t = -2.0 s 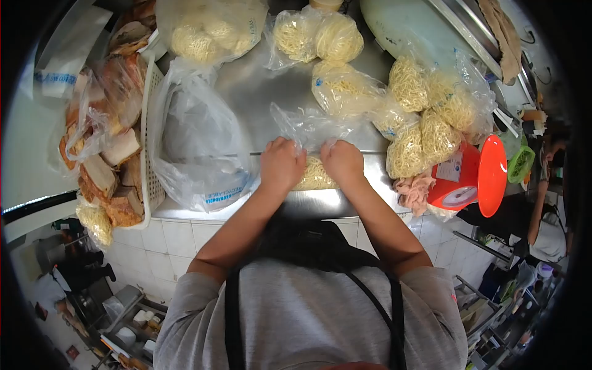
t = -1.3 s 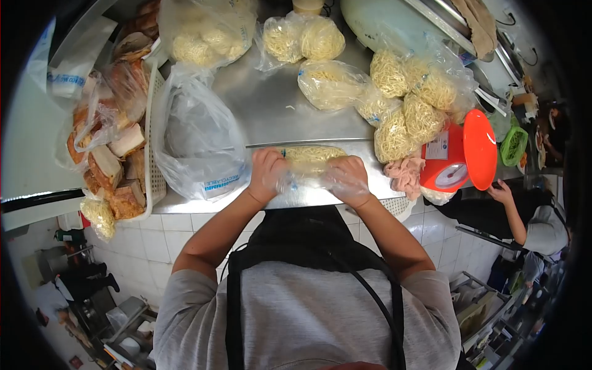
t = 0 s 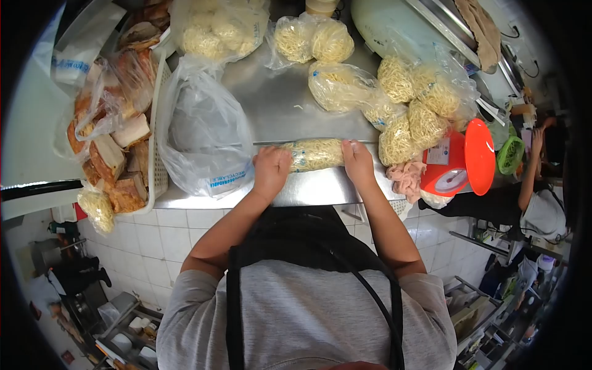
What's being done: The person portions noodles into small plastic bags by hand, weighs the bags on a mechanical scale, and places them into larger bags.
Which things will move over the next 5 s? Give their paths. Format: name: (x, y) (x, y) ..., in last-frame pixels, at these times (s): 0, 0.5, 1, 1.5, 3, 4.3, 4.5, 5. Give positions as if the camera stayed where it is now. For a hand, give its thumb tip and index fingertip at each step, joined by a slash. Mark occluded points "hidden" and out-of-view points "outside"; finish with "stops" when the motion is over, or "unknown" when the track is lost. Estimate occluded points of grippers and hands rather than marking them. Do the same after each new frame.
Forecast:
small clear bag of noodles: (313, 154) (316, 153) (323, 133) (185, 83) (209, 95) stops
small clear bag of noodles: (339, 87) (339, 87) (339, 87) (339, 87) hidden (347, 112) (342, 106) (330, 137)
left hand: (288, 155)/(287, 160) (320, 178)/(327, 154) (317, 163)/(308, 137) (209, 143)/(192, 125) (343, 96)/(357, 85) (366, 96)/(357, 77) (348, 78)/(344, 70) (332, 94)/(331, 73)
right hand: (345, 142)/(345, 147) (345, 141)/(346, 144) (319, 148)/(313, 133) (183, 108)/(183, 82) (350, 108)/(352, 98) (386, 204)/(384, 191) (388, 131)/(385, 109) (371, 142)/(376, 135)

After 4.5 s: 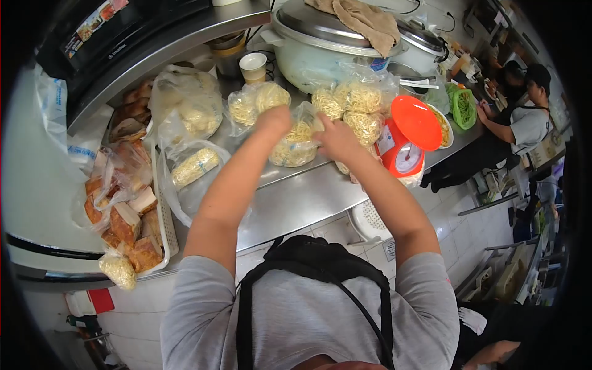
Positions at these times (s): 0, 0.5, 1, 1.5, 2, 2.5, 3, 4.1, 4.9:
small clear bag of noodles: (295, 144) (288, 168) (296, 182) (296, 136) (288, 174) (273, 189) (287, 193) (298, 177) (292, 174)
left hand: (284, 120)/(280, 116) (269, 132)/(264, 119) (265, 176)/(263, 169) (247, 142)/(239, 140) (242, 174)/(234, 179) (261, 207)/(235, 164) (278, 183)/(277, 179) (286, 160)/(280, 164) (280, 185)/(278, 184)
right hand: (328, 143)/(318, 129) (305, 150)/(306, 143) (309, 186)/(308, 181) (343, 122)/(346, 119) (319, 189)/(329, 131) (281, 164)/(278, 170) (293, 186)/(295, 181) (299, 157)/(304, 160) (300, 176)/(305, 176)

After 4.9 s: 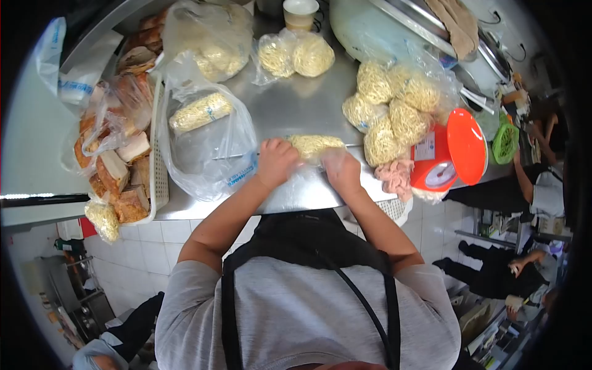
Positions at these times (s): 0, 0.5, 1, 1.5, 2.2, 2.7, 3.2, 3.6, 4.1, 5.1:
small clear bag of noodles: (313, 148) (307, 146) (317, 153) (290, 139) (194, 142) (202, 131) stops
small clear bag of noodles: (313, 55) (313, 55) (313, 55) (313, 55) (313, 55) (304, 56) (333, 84) (345, 135) (350, 165) (343, 161)
left hand: (297, 159)/(294, 157) (283, 130)/(275, 126) (299, 168)/(305, 143) (285, 166)/(265, 131) (225, 200)/(224, 166) (227, 199)/(226, 164) (223, 189)/(217, 158) (322, 126)/(318, 97) (350, 155)/(353, 146) (305, 134)/(307, 137)
right hand: (323, 157)/(327, 157) (329, 132)/(332, 142) (334, 141)/(326, 141) (282, 153)/(297, 119) (193, 136)/(183, 133) (274, 46)/(277, 33) (330, 100)/(327, 90) (358, 106)/(350, 98) (360, 145)/(358, 133) (407, 171)/(402, 170)

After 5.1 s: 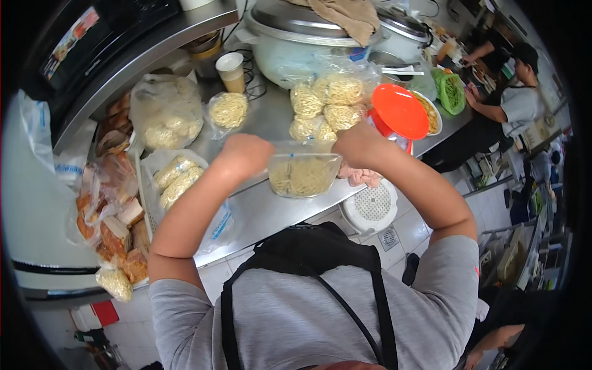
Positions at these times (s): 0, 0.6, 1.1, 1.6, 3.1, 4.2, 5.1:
small clear bag of noodles: (302, 173) (283, 176) (263, 153) (247, 185) (270, 173) (272, 179) (290, 195)
left hand: (255, 157)/(259, 160) (249, 164)/(249, 161) (194, 144)/(197, 140) (207, 176)/(207, 179) (266, 163)/(258, 167) (254, 176)/(251, 184) (259, 192)/(272, 191)
right hand: (349, 153)/(346, 155) (309, 184)/(312, 180) (335, 128)/(337, 123) (285, 182)/(293, 132) (270, 153)/(280, 163) (283, 158)/(292, 167) (299, 163)/(281, 164)

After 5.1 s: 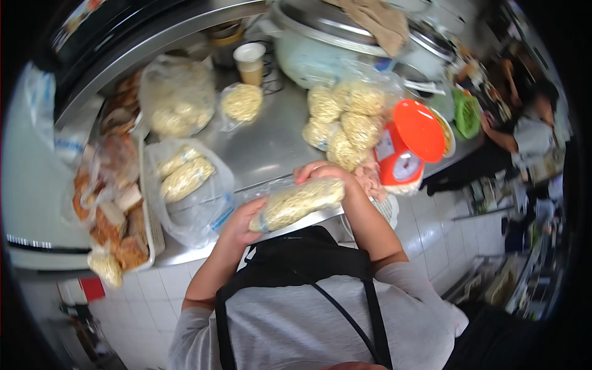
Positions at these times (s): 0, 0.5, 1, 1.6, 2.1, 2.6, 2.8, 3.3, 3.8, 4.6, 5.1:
small clear bag of noodles: (298, 203) (208, 169) (183, 204) (189, 198) stops
small clear bag of noodles: (241, 103) (241, 103) (241, 103) (239, 100) (257, 110) (298, 140) (283, 154) (284, 162) (292, 156) (291, 161) (267, 172)
left hand: (266, 196)/(280, 196) (210, 205)/(196, 192) (201, 238)/(207, 228) (195, 232)/(183, 206) (189, 189)/(185, 173) (274, 125)/(280, 123) (264, 128)/(264, 128) (288, 154)/(271, 125) (265, 137)/(257, 123) (259, 161)/(258, 154) (232, 163)/(226, 162)
right hand: (312, 172)/(292, 170) (194, 177)/(201, 140) (191, 216)/(173, 202) (220, 120)/(227, 112) (266, 77)/(263, 80) (259, 179)/(261, 146) (295, 194)/(292, 167) (301, 177)/(290, 160) (325, 147)/(319, 146) (339, 145)/(334, 149) (335, 137)/(325, 138)

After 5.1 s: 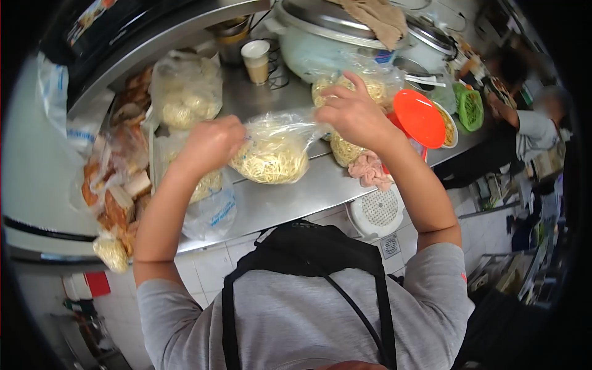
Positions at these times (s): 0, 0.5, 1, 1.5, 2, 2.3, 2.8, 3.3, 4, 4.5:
small clear bag of noodles: (271, 155) (271, 160) (276, 158) (279, 167) (287, 160) (286, 160) (286, 165) (281, 171) (281, 180) (272, 189)
left hand: (238, 144)/(232, 142) (235, 155)/(233, 158) (268, 167)/(266, 158) (280, 173)/(279, 168) (271, 150)/(270, 149) (273, 149)/(267, 150) (276, 169)/(270, 167) (265, 172)/(261, 174) (265, 198)/(267, 191) (253, 203)/(243, 189)
right hand: (334, 118)/(325, 118) (284, 169)/(302, 123) (274, 149)/(275, 145) (296, 166)/(299, 165) (290, 143)/(295, 148) (288, 137)/(296, 141) (301, 174)/(298, 167) (289, 151)/(299, 155) (297, 181)/(303, 169) (287, 193)/(276, 173)

